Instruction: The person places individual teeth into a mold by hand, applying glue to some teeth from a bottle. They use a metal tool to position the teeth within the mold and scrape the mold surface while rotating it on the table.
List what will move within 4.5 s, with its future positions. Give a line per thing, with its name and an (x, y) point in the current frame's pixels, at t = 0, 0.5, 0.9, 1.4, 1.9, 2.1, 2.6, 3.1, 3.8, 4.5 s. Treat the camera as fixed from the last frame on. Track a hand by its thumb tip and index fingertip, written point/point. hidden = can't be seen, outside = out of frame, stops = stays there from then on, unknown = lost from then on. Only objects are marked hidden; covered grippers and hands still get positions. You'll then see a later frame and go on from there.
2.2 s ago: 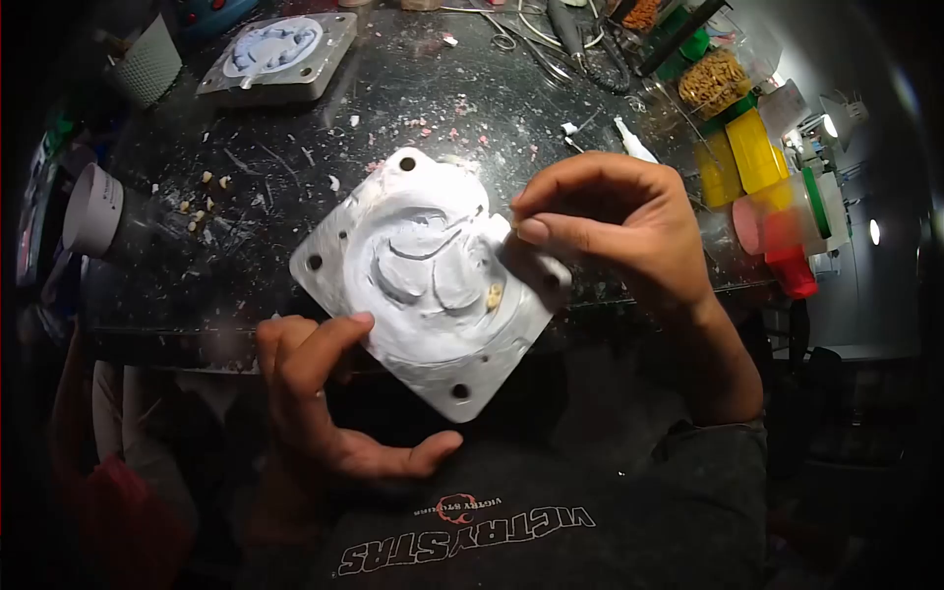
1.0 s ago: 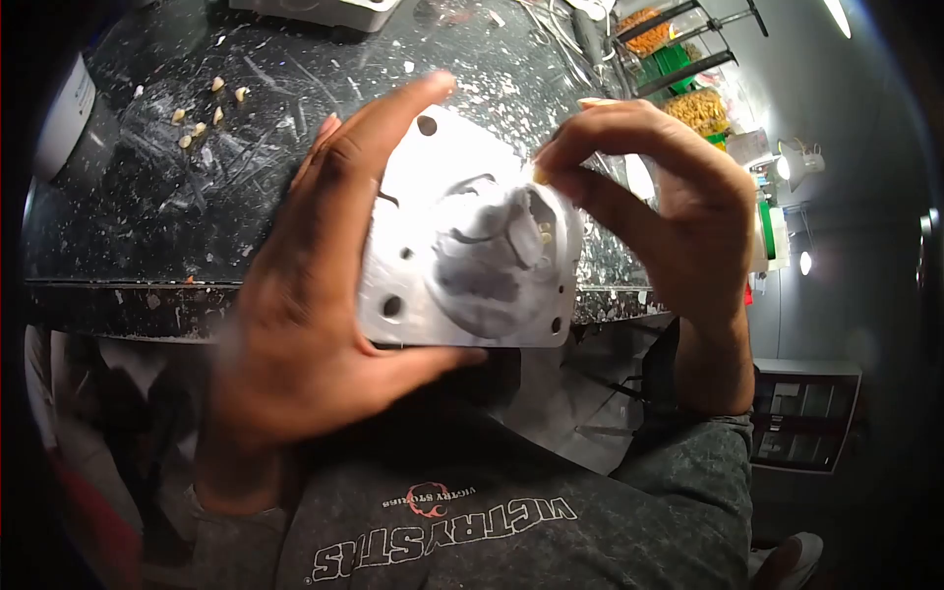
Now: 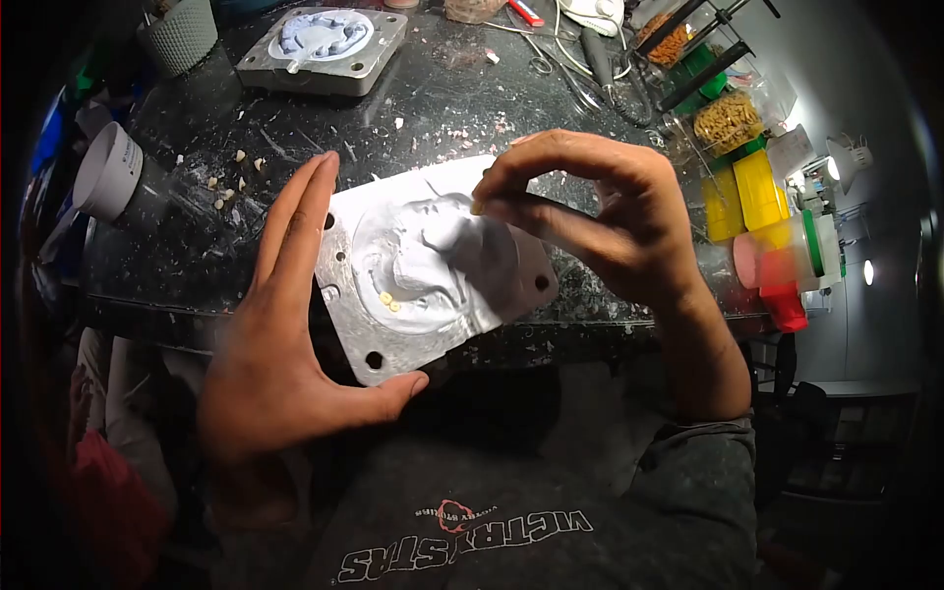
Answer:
metal denture mold with gray plaster: (431, 265) (431, 272) (432, 272) (436, 268) (444, 262) (452, 256) (444, 254) (435, 254) stops
large yellowish artificial molar: (476, 208) (445, 222) (439, 225) (437, 223) (437, 211) stops
small ivory artificial tooth: (239, 155) (239, 155) (239, 155) (239, 155) (239, 155) (239, 155) (241, 151) hidden hidden (481, 397)
left hand: (405, 384)/(334, 157) (420, 369)/(333, 170) (419, 369)/(332, 174) (421, 367)/(337, 177) (435, 362)/(330, 167) (430, 355)/(336, 175) (429, 349)/(325, 170) (426, 419)/(364, 345) (459, 446)/(484, 409) (448, 380)/(487, 394)
right hand: (510, 217)/(488, 178) (466, 234)/(456, 202) (467, 232)/(454, 188) (470, 220)/(460, 155) (307, 90)/(316, 71) (236, 125)/(231, 123) (243, 140)/(240, 134) (654, 127)/(649, 89) (493, 459)/(496, 452) (512, 412)/(523, 383)

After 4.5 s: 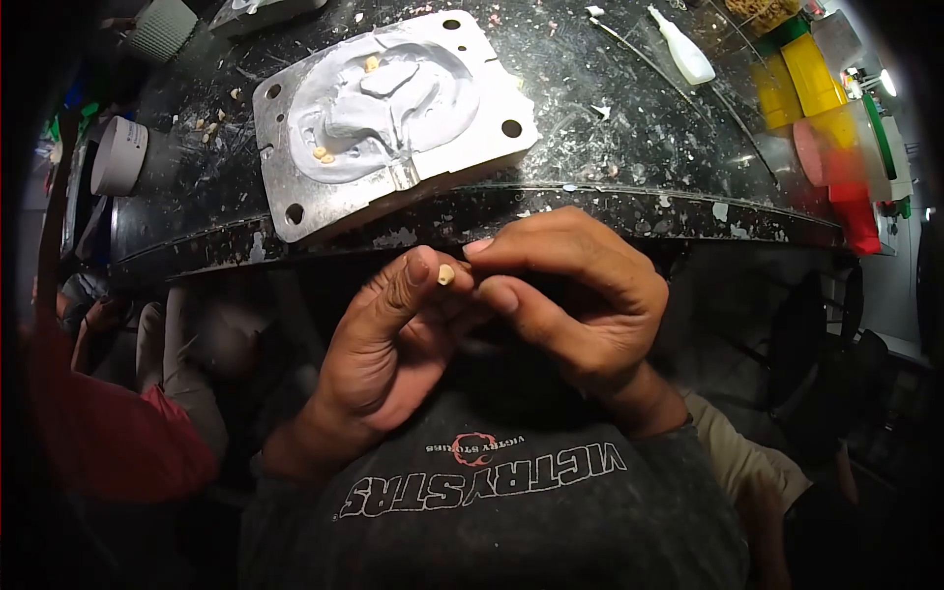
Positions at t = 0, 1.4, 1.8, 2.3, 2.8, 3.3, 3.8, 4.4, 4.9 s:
metal denture mold with gray plaster: (386, 118) (382, 112) (367, 105) (361, 120) (318, 128) (280, 133) (276, 136) (267, 134) (246, 134)
small ivory artificial tooth: (445, 274) (540, 125) (534, 143) (558, 94) (409, 81) (396, 101) (395, 101) (418, 87) (418, 87)
left hand: (393, 250)/(448, 269) (385, 229)/(239, 67) (414, 230)/(235, 69) (345, 339)/(210, 210) (376, 297)/(224, 103) (340, 262)/(198, 118) (338, 266)/(202, 117) (339, 274)/(213, 112) (275, 212)/(184, 136)
right hand: (480, 292)/(478, 244) (531, 123)/(538, 81) (525, 143)/(532, 104) (574, 59)/(537, 55) (401, 69)/(395, 50) (379, 90)/(353, 70) (362, 89)/(351, 64) (349, 90)/(336, 61) (462, 13)/(505, 32)

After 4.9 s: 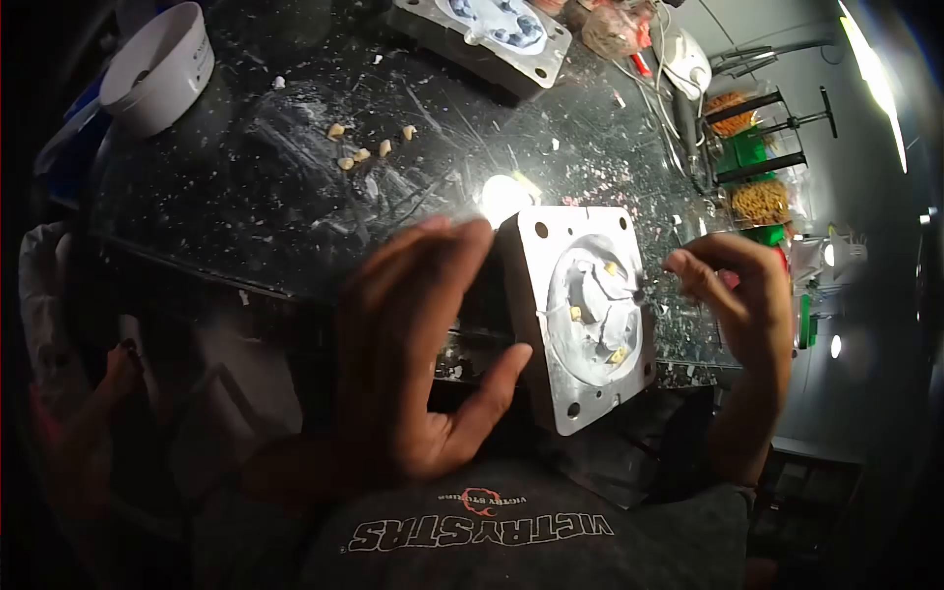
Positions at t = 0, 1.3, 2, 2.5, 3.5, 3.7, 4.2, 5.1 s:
metal denture mold with gray plaster: (587, 313) (596, 316) (657, 301) (626, 307) (620, 313) (624, 312) (627, 316) (604, 325)
small ivory artificial tooth: (336, 131) hidden (681, 274) (644, 282) (645, 280) (645, 280) (628, 276) hidden
left hand: (496, 351)/(473, 228) (565, 445)/(548, 340) (618, 414)/(538, 219) (557, 407)/(591, 221) (541, 403)/(592, 236) (542, 402)/(598, 236) (542, 403)/(603, 238) (552, 427)/(596, 249)
right hand: (673, 255)/(678, 275) (669, 65)/(651, 32) (689, 280)/(693, 261) (663, 295)/(669, 274) (649, 273)/(666, 247) (643, 267)/(659, 247) (629, 264)/(650, 253) (654, 166)/(665, 167)

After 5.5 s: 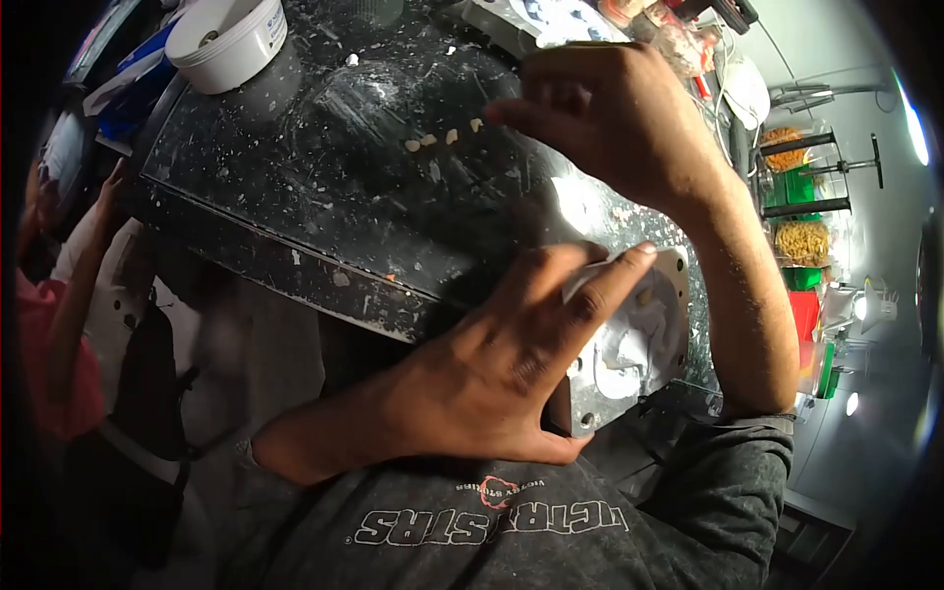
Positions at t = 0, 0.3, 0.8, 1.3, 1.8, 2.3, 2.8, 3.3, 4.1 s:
small ivory artificial tooth: (413, 145) (413, 145) (413, 145) (413, 145) (413, 145) (398, 135) (717, 279) (709, 296) hidden
left hand: (577, 422)/(644, 255) (578, 428)/(650, 242) (582, 426)/(655, 240) (586, 420)/(654, 240) (582, 423)/(648, 251) (579, 426)/(634, 256) (557, 420)/(640, 260) (569, 427)/(625, 254) (625, 518)/(638, 499)
right hand: (529, 121)/(533, 109) (473, 111)/(468, 93) (485, 102)/(467, 85) (519, 118)/(510, 102) (455, 121)/(446, 105) (414, 126)/(427, 114) (718, 289)/(724, 272) (719, 307)/(722, 285) (656, 495)/(658, 505)

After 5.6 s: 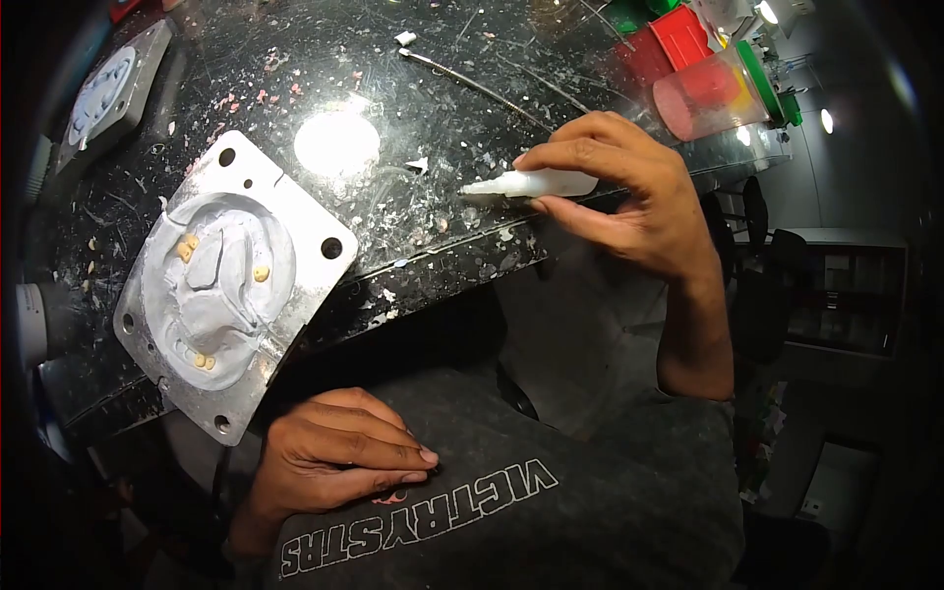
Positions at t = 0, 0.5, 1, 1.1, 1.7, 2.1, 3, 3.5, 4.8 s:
small ivory artificial tooth: hidden (452, 409) (446, 353) (447, 354) (496, 213) (474, 186) (461, 185) (241, 205) (197, 222)
small white glue bottle: (538, 183) (564, 48) (544, 30) stops
left hand: (417, 483)/(427, 462) (432, 406)/(437, 392) (419, 360)/(438, 345) (419, 358)/(437, 342) (454, 459)/(466, 375) (340, 512)/(328, 399) (220, 494)/(94, 377) (290, 406)/(86, 308) (289, 405)/(103, 304)
right hand: (547, 201)/(532, 160) (552, 62)/(559, 29) (481, 352)/(477, 340) (473, 351)/(463, 334) (507, 218)/(505, 200) (478, 178)/(482, 176) (468, 173)/(474, 174) (278, 194)/(253, 174) (215, 209)/(198, 182)

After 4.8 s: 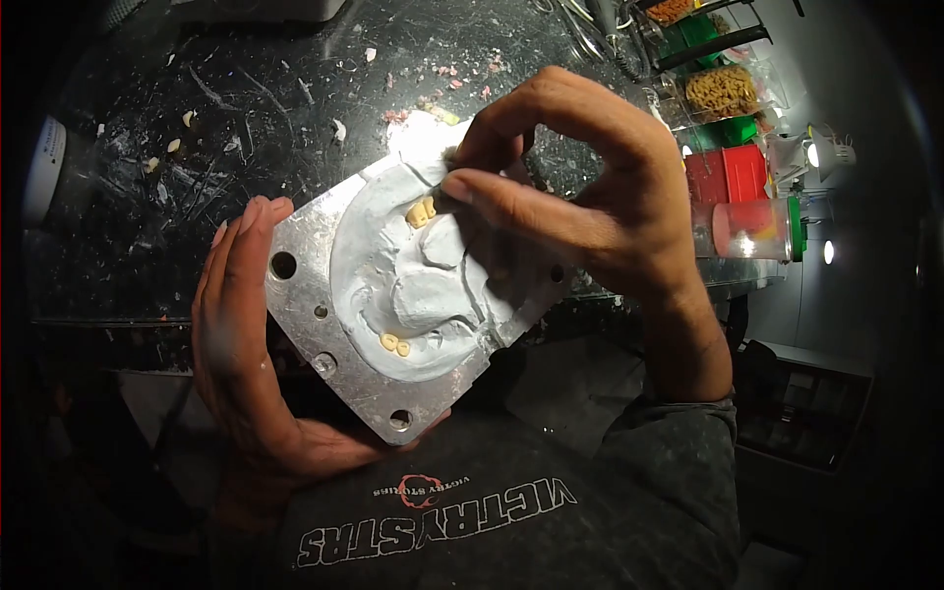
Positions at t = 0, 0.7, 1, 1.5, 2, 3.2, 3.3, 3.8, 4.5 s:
left hand: (434, 405)/(256, 211) (427, 394)/(248, 213) (437, 402)/(219, 208) (434, 395)/(236, 192) (424, 386)/(252, 195) (429, 391)/(280, 201) (427, 385)/(275, 198) (429, 400)/(285, 203) (354, 176)/(396, 165)
right hand: (464, 188)/(470, 152) (471, 187)/(477, 156) (467, 195)/(472, 159) (501, 171)/(498, 135) (468, 226)/(445, 213) (472, 198)/(428, 196) (481, 209)/(435, 210) (502, 159)/(491, 124) (667, 276)/(667, 260)

